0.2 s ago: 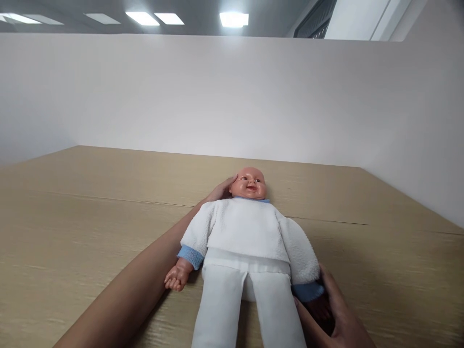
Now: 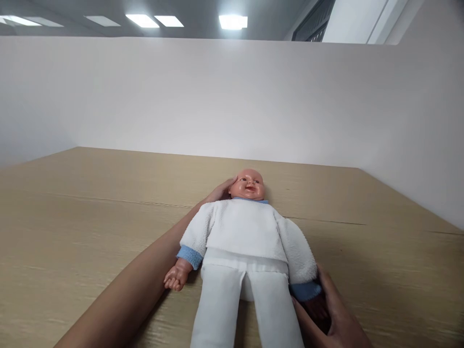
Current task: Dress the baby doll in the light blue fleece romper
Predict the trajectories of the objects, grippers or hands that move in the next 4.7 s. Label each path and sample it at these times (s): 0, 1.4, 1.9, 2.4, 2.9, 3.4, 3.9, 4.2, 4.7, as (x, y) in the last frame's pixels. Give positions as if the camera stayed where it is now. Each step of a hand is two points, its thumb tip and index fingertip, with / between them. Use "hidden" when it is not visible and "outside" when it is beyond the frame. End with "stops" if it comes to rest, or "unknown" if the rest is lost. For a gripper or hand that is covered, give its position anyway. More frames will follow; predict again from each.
baby doll in white outfit: (245, 255) (248, 284) stops
left hand: (239, 177)/(252, 183) outside outside outside unknown

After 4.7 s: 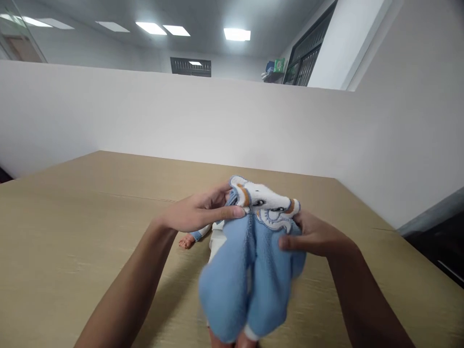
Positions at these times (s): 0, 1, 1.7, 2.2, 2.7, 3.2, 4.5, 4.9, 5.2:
light blue fleece romper: (252, 253) (255, 254) (256, 249) (251, 261) (241, 343) (237, 292) (236, 295) (243, 301) (248, 306)
left hand: (247, 214)/(248, 208) (231, 228)/(233, 224) (230, 230)/(229, 231) (233, 281)/(248, 252) (230, 328)/(230, 305) (225, 287)/(227, 272) (212, 284)/(217, 265) (208, 302)/(214, 269) (233, 272)/(232, 245)
right hand: (274, 248)/(253, 211) (261, 253)/(243, 226) unknown

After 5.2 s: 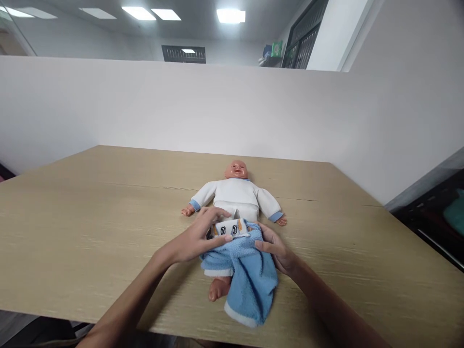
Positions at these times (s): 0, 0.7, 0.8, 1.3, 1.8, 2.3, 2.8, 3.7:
light blue fleece romper: (241, 262) (248, 259) (248, 261) (250, 265) (252, 254) (247, 251) (251, 253) (252, 282)
left hand: (230, 238)/(229, 219) (242, 244)/(244, 240) (238, 248)/(243, 243) (253, 237)/(255, 237) (246, 244)/(252, 247) (240, 261)/(253, 251) (254, 254)/(261, 246) (250, 285)/(259, 245)
right hand: (254, 243)/(244, 228) (263, 236)/(251, 233) (263, 251)/(250, 247) (273, 266)/(251, 258) (280, 262)/(255, 255) (273, 246)/(268, 255) (266, 240)/(262, 232) (275, 294)/(280, 280)

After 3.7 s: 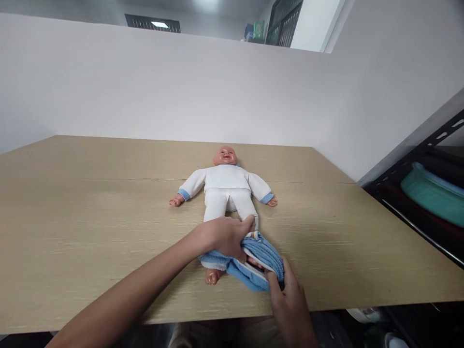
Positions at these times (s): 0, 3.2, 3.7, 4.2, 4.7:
light blue fleece romper: (248, 261) (227, 217) (221, 224) stops
left hand: (246, 264)/(252, 226) (203, 196)/(208, 193) (200, 195)/(201, 198) (208, 183)/(206, 190) (199, 195)/(200, 197)
right hand: (270, 268)/(273, 256) (250, 195)/(246, 194) (252, 194)/(248, 194) (243, 186)/(241, 191) (250, 195)/(242, 194)

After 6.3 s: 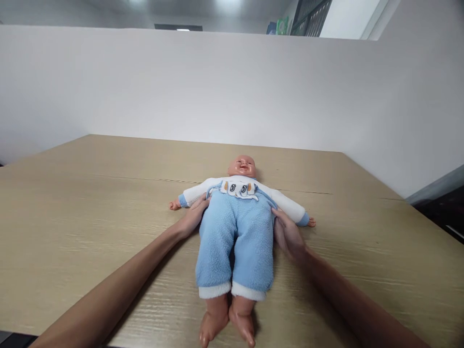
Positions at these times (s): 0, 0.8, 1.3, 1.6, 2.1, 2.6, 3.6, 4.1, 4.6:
light blue fleece romper: (236, 233) (240, 235) (244, 233) (249, 230) (249, 232) stops
left hand: (216, 198)/(219, 197) (215, 194)/(223, 192) (211, 189)/(214, 194) (210, 191)/(212, 189) (212, 195)/(216, 191) (207, 202)/(211, 195) (212, 179)/(212, 182) unknown
right hand: (272, 206)/(265, 200) (272, 205)/(269, 198) (272, 188)/(276, 198) (248, 164)/(250, 169) (207, 188)/(204, 187) (225, 177)/(215, 173) (230, 179)/(235, 182) (237, 179)/(241, 181) (235, 178)/(240, 181)

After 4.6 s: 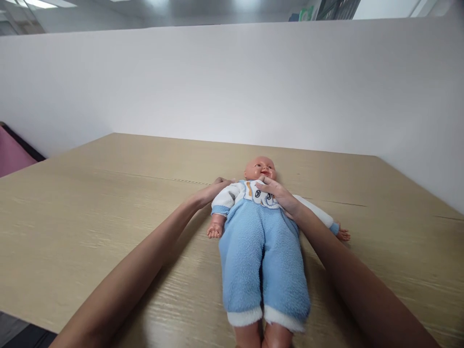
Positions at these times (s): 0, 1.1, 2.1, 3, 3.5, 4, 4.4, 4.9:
left hand: (236, 180)/(233, 186) (218, 189)/(211, 180) (295, 201)/(295, 196) (283, 188)/(280, 188) (274, 180)/(267, 182) (275, 185)/(271, 182) (275, 179)/(267, 180) (223, 191)/(224, 182)
right hand: (255, 184)/(259, 187) (319, 226)/(325, 212) (295, 198)/(306, 193) (302, 190)/(296, 205) unknown

